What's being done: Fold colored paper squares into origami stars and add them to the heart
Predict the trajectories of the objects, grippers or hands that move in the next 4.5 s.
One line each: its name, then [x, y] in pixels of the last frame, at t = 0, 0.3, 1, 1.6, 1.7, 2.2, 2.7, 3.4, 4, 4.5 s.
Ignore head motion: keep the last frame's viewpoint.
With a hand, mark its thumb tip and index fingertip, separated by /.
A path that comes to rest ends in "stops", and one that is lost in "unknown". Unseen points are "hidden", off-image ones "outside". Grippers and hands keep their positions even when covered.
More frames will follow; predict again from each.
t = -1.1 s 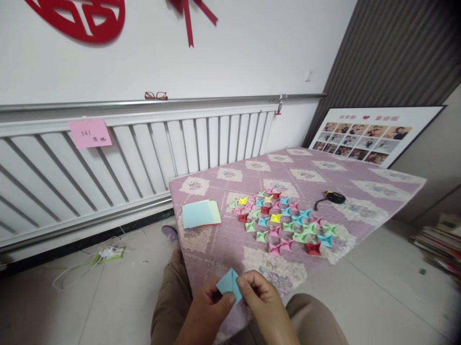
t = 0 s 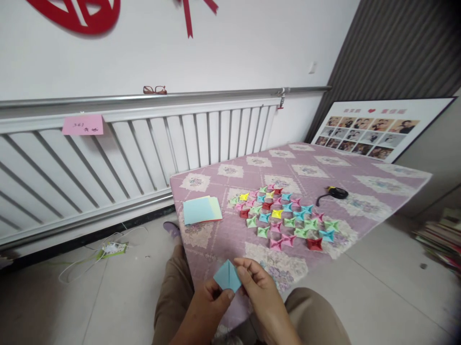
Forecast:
light blue folded origami paper: [228, 277] [227, 274] [227, 279] [229, 286] [230, 289] [236, 298] [239, 298] [238, 304] [231, 271] [236, 274]
left hand: [236, 291]/[234, 297] [235, 287]/[233, 295] [236, 295]/[237, 301] [232, 303]/[235, 309] [231, 306]/[233, 311] [235, 313]/[237, 319] [230, 303]/[228, 310] [227, 304]/[222, 311] [233, 282]/[232, 288] [226, 272]/[229, 273]
right hand: [237, 266]/[233, 267] [232, 277]/[240, 296] [238, 273]/[241, 288] [237, 276]/[237, 284] [235, 276]/[235, 282] [236, 274]/[242, 290] [234, 279]/[238, 290] [233, 280]/[239, 292] [235, 271]/[237, 280] [241, 273]/[241, 273]

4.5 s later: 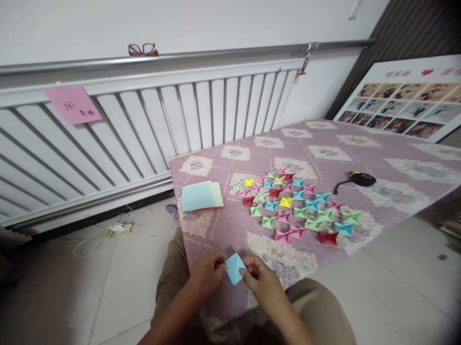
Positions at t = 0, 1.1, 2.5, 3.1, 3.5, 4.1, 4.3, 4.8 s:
left hand: [224, 265]/[228, 266] [229, 262]/[229, 260] [226, 272]/[227, 271] [229, 285]/[232, 274] [224, 281]/[228, 265] [225, 279]/[228, 264] [228, 278]/[228, 264] [228, 275]/[226, 267]
right hand: [241, 268]/[241, 267] [243, 264]/[243, 264] [244, 276]/[239, 273] [235, 288]/[229, 271] [240, 298]/[234, 276] [237, 282]/[236, 269] [238, 279]/[236, 267] [239, 277]/[236, 268]

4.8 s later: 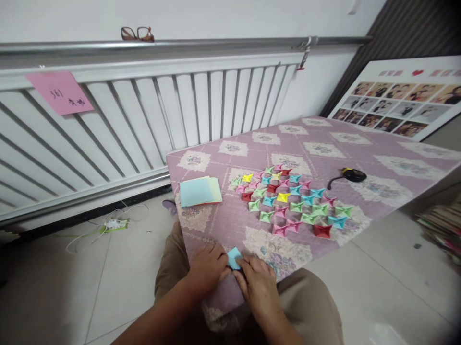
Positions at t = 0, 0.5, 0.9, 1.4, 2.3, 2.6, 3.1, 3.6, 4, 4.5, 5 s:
left hand: [228, 268]/[226, 261] [227, 258]/[226, 260] [221, 258]/[224, 263] [222, 258]/[223, 262] [224, 254]/[221, 257] [226, 256]/[225, 257] [226, 267]/[231, 265] [226, 268]/[228, 267] [225, 261]/[225, 264] [225, 258]/[224, 260] [225, 255]/[222, 257]
right hand: [238, 270]/[236, 261] [242, 263]/[236, 262] [243, 262]/[241, 264] [239, 261]/[241, 266] [238, 258]/[238, 261] [237, 257]/[238, 260] [239, 273]/[232, 264] [239, 273]/[234, 264] [238, 266]/[236, 265] [241, 261]/[241, 267] [241, 259]/[243, 265]

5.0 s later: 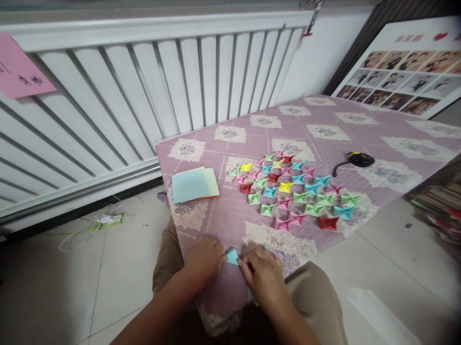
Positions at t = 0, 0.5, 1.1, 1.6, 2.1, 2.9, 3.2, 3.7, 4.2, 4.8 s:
left hand: [224, 255]/[221, 256] [225, 254]/[221, 255] [224, 255]/[221, 251] [230, 261]/[238, 256] [227, 258]/[237, 255] [226, 257]/[236, 253] [224, 257]/[235, 252] [218, 273]/[228, 261] [228, 286]/[229, 261] [220, 282]/[229, 262]
right hand: [241, 259]/[244, 266] [242, 257]/[245, 266] [242, 258]/[245, 265] [245, 260]/[245, 265] [246, 277]/[240, 264] [227, 289]/[225, 265] [223, 291]/[223, 262] [219, 288]/[222, 261] [242, 296]/[237, 271] [241, 267]/[235, 262]

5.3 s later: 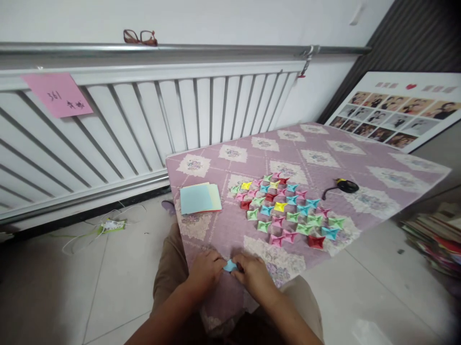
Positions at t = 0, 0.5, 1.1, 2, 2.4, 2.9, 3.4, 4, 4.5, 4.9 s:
light blue folded origami paper: [230, 265] [231, 259] [237, 254] [236, 266] [237, 271] [237, 264] [236, 269] [239, 260] [237, 257] [236, 257]
left hand: [222, 267]/[226, 265] [223, 257]/[230, 254] [231, 256]/[229, 263] [229, 260]/[227, 266] [227, 264]/[226, 269] [228, 261]/[225, 267] [229, 264]/[228, 271] [240, 271]/[238, 268] [242, 259]/[235, 246] [242, 264]/[234, 268]
right hand: [238, 270]/[233, 264] [238, 259]/[235, 265] [238, 249]/[239, 259] [238, 260]/[236, 266] [235, 258]/[235, 267] [240, 259]/[242, 265] [240, 277]/[233, 281] [243, 268]/[242, 276] [243, 254]/[247, 262] [240, 249]/[239, 254]

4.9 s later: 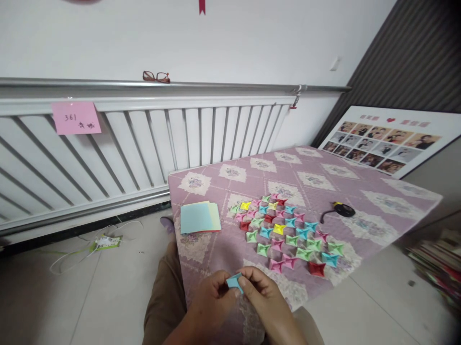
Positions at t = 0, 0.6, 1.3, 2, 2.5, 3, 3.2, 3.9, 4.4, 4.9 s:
light blue folded origami paper: [234, 283] [236, 284] [232, 287] [233, 293] [232, 290] [233, 288] [234, 292] stops
left hand: [240, 291]/[232, 295] [234, 291]/[231, 300] [230, 293]/[231, 299] [224, 298]/[227, 294] [235, 324]/[238, 297] [235, 320]/[237, 300] [229, 296]/[233, 293] [230, 287]/[232, 285] stops
right hand: [238, 274]/[237, 279] [240, 270]/[242, 283] [235, 276]/[235, 287] [235, 283]/[235, 287] [236, 284]/[235, 286] [240, 289]/[234, 288] stops

